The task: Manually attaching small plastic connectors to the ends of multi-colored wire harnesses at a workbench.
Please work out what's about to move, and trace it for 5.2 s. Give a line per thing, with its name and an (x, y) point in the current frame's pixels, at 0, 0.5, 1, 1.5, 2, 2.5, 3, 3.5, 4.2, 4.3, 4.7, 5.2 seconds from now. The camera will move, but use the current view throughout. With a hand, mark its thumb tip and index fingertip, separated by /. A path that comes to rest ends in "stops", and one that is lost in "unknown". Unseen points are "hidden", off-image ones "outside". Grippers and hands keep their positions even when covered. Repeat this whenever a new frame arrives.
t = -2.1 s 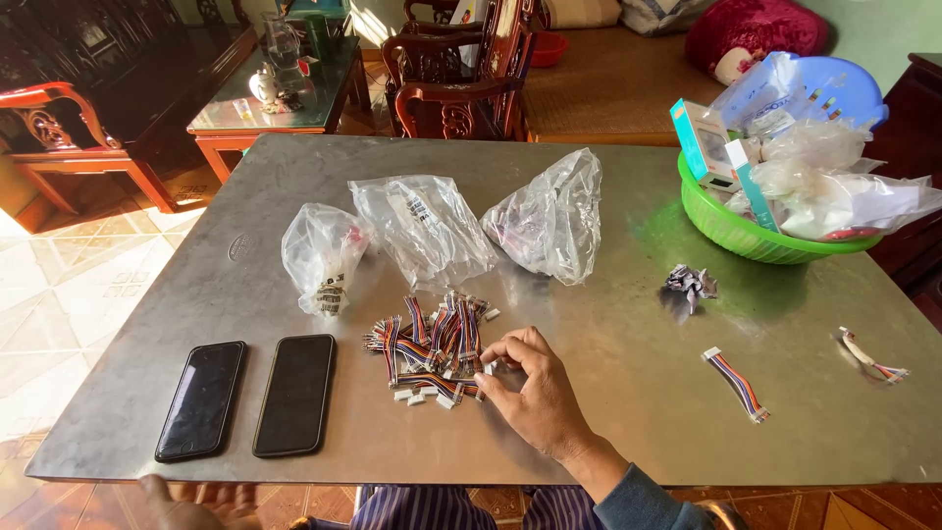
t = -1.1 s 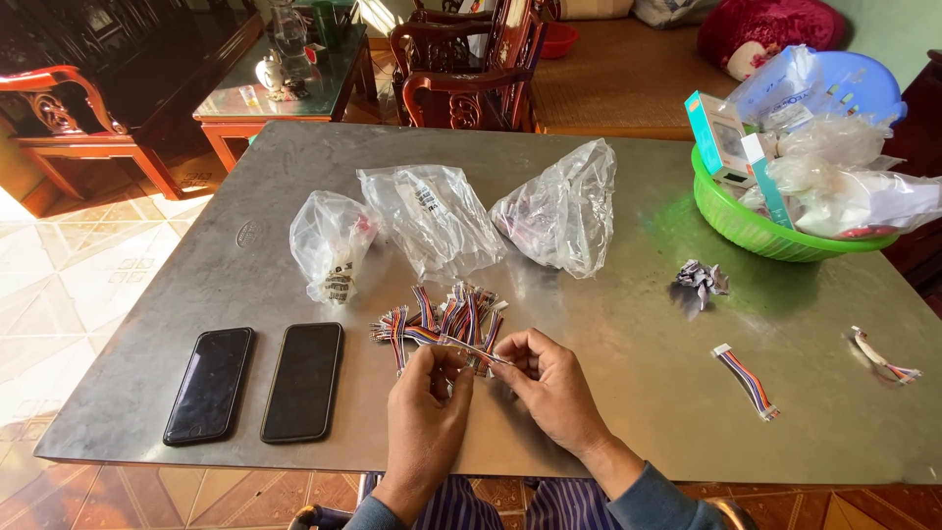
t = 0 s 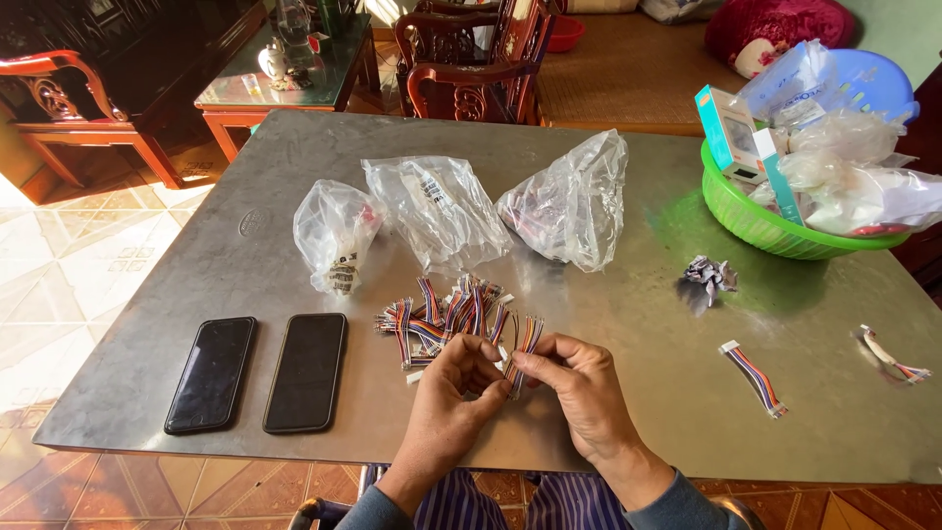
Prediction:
multi-colored wire harness: (524, 353) (528, 335) (518, 341) (529, 365) (534, 371) (535, 370) (529, 351) (529, 352) (540, 370) (541, 373) (537, 371) (518, 333)
left hand: (508, 382)/(497, 364) (513, 378)/(509, 373) (514, 371)/(515, 376) (524, 395)/(518, 405) (525, 403)/(521, 413) (538, 394)/(516, 418) (530, 386)/(530, 404) (531, 389)/(519, 410) (542, 403)/(526, 422) (544, 405)/(526, 423) (546, 406)/(530, 422) (523, 367)/(518, 390)
right hand: (515, 357)/(520, 367) (519, 346)/(527, 363) (505, 368)/(500, 367) (525, 353)/(528, 348) (532, 343)/(541, 358) (530, 343)/(542, 361) (513, 362)/(524, 377) (512, 367)/(527, 380) (531, 347)/(545, 367) (534, 348)/(547, 368) (528, 349)/(547, 367) (511, 352)/(516, 365)

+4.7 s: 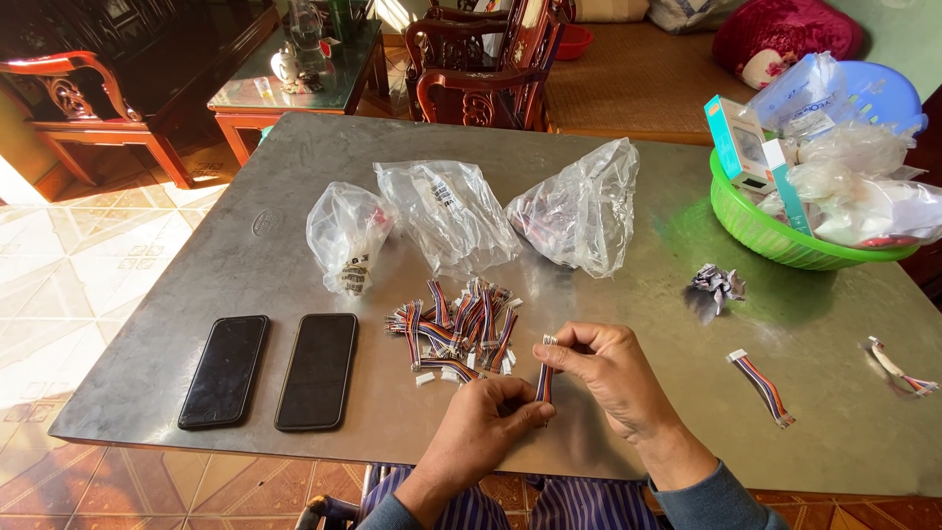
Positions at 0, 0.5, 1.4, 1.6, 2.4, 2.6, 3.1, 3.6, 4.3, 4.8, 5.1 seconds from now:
multi-colored wire harness: (545, 374) (526, 336) (533, 343) (538, 346) (532, 340) (531, 340) (530, 340) (533, 342) (532, 347) (539, 360) (542, 360)
left hand: (553, 408)/(537, 424) (530, 369)/(525, 392) (533, 380)/(536, 383) (539, 384)/(537, 380) (535, 380)/(538, 390) (532, 376)/(536, 386) (531, 371)/(532, 386) (532, 376)/(534, 386) (536, 380)/(531, 396) (541, 389)/(538, 398) (541, 391)/(540, 399)
right hand: (536, 352)/(554, 369) (519, 354)/(524, 367) (525, 349)/(530, 368) (527, 350)/(533, 364) (524, 351)/(527, 365) (524, 353)/(524, 366) (520, 356)/(528, 373) (522, 356)/(532, 378) (524, 361)/(531, 374) (532, 348)/(541, 365) (535, 344)/(542, 363)

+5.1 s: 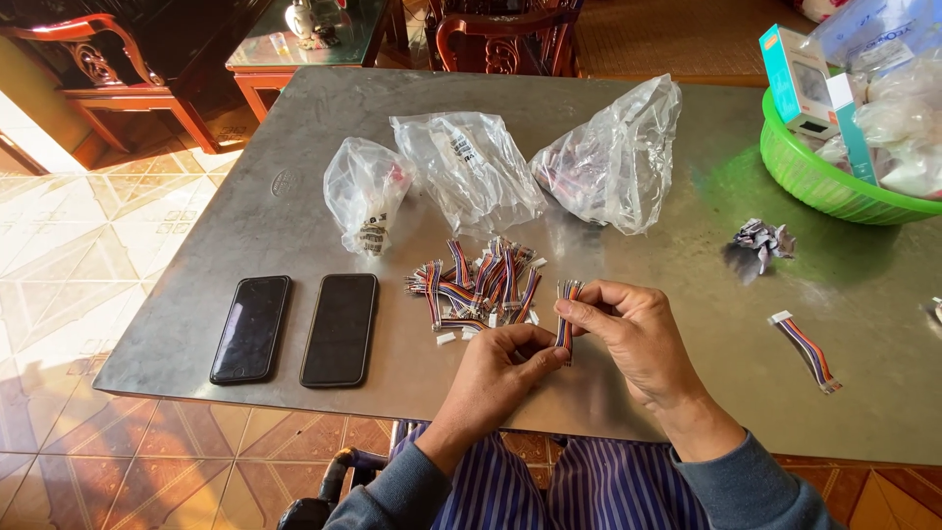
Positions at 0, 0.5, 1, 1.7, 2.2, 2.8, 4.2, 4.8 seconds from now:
multi-colored wire harness: (565, 319) (544, 300) (542, 298) (549, 305) (540, 302) (545, 306) (545, 302) (552, 306)
left hand: (564, 351)/(562, 359) (549, 332)/(545, 343) (545, 334)/(546, 340) (553, 336)/(547, 351) (546, 330)/(541, 346) stops
right hand: (558, 303)/(565, 323) (554, 310)/(542, 319) (546, 321)/(544, 325) (556, 322)/(550, 314) (547, 323)/(547, 332) (546, 325)/(546, 331) (548, 326)/(548, 325) (547, 323)/(552, 335)

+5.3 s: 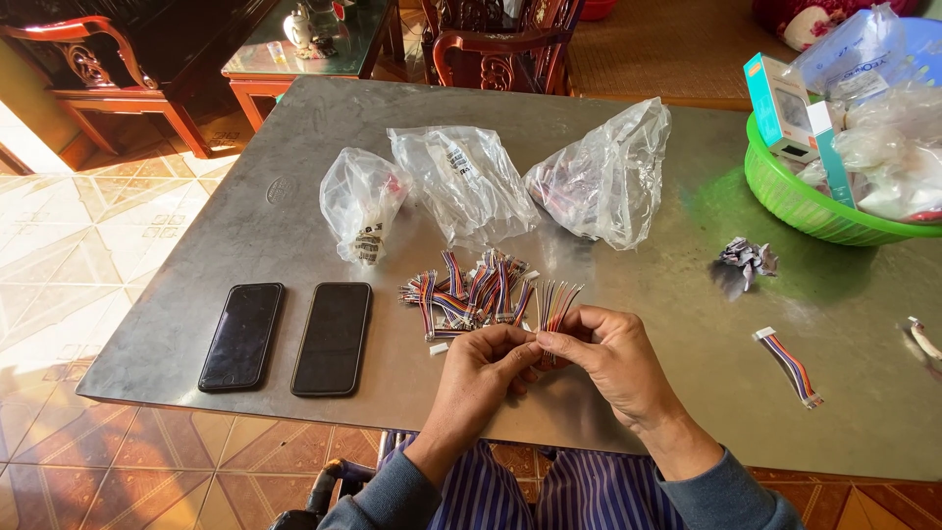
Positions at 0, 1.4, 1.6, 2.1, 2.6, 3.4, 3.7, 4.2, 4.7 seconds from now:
multi-colored wire harness: (552, 319) (578, 310) (576, 314) (576, 323) (575, 322) (554, 328) (562, 319) (572, 313) (569, 310)
left hand: (541, 343)/(544, 355) (488, 337)/(502, 334) (511, 346)/(520, 327) (519, 350)/(516, 342) (532, 352)/(515, 338) (524, 326)/(519, 330) (532, 343)/(525, 328) (529, 340)/(525, 336) (524, 316)/(531, 295)
right hand: (538, 336)/(542, 346) (565, 310)/(565, 309) (562, 312)/(561, 317) (557, 320)/(560, 328) (555, 322)/(558, 330) (534, 337)/(531, 340) (546, 330)/(547, 338) (559, 323)/(561, 332) (563, 318)/(551, 319)

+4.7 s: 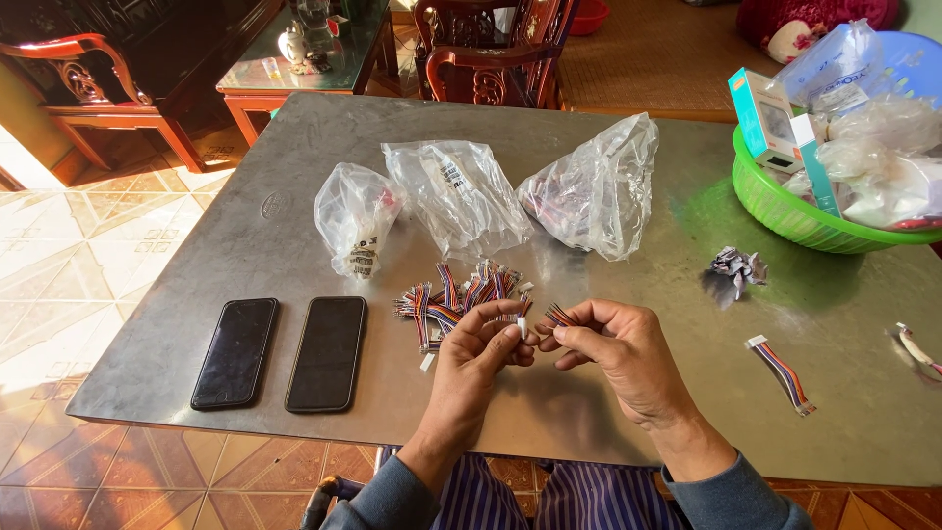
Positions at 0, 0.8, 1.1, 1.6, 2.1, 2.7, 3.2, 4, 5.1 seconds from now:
left hand: (518, 327)/(525, 307) (526, 332)/(530, 305) (527, 333)/(533, 305) (528, 334)/(533, 307) (529, 335)/(532, 308) (531, 335)/(536, 312) (532, 335)/(537, 312) (527, 329)/(529, 319) (527, 328)/(530, 330)

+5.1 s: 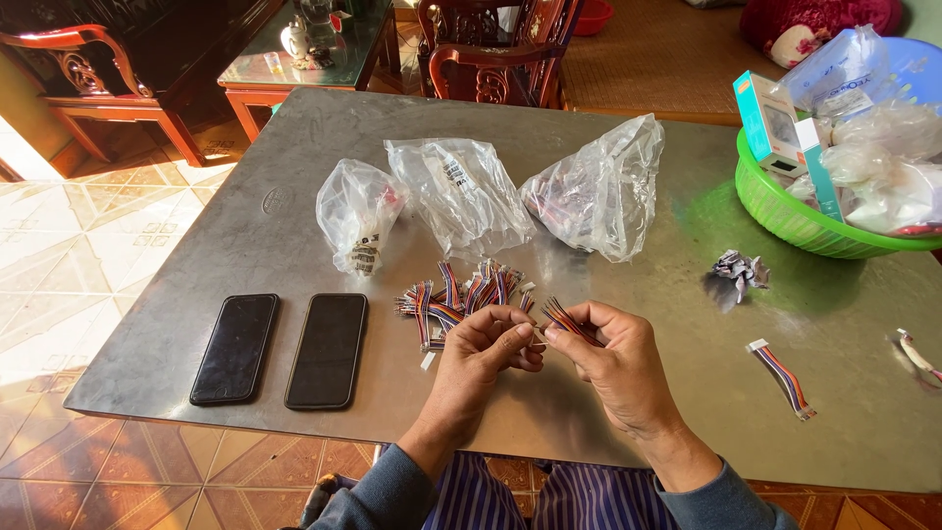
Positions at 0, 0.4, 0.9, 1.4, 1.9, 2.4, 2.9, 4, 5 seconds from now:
left hand: (529, 327)/(532, 329) (533, 338)/(535, 314) (535, 337)/(539, 311) stops

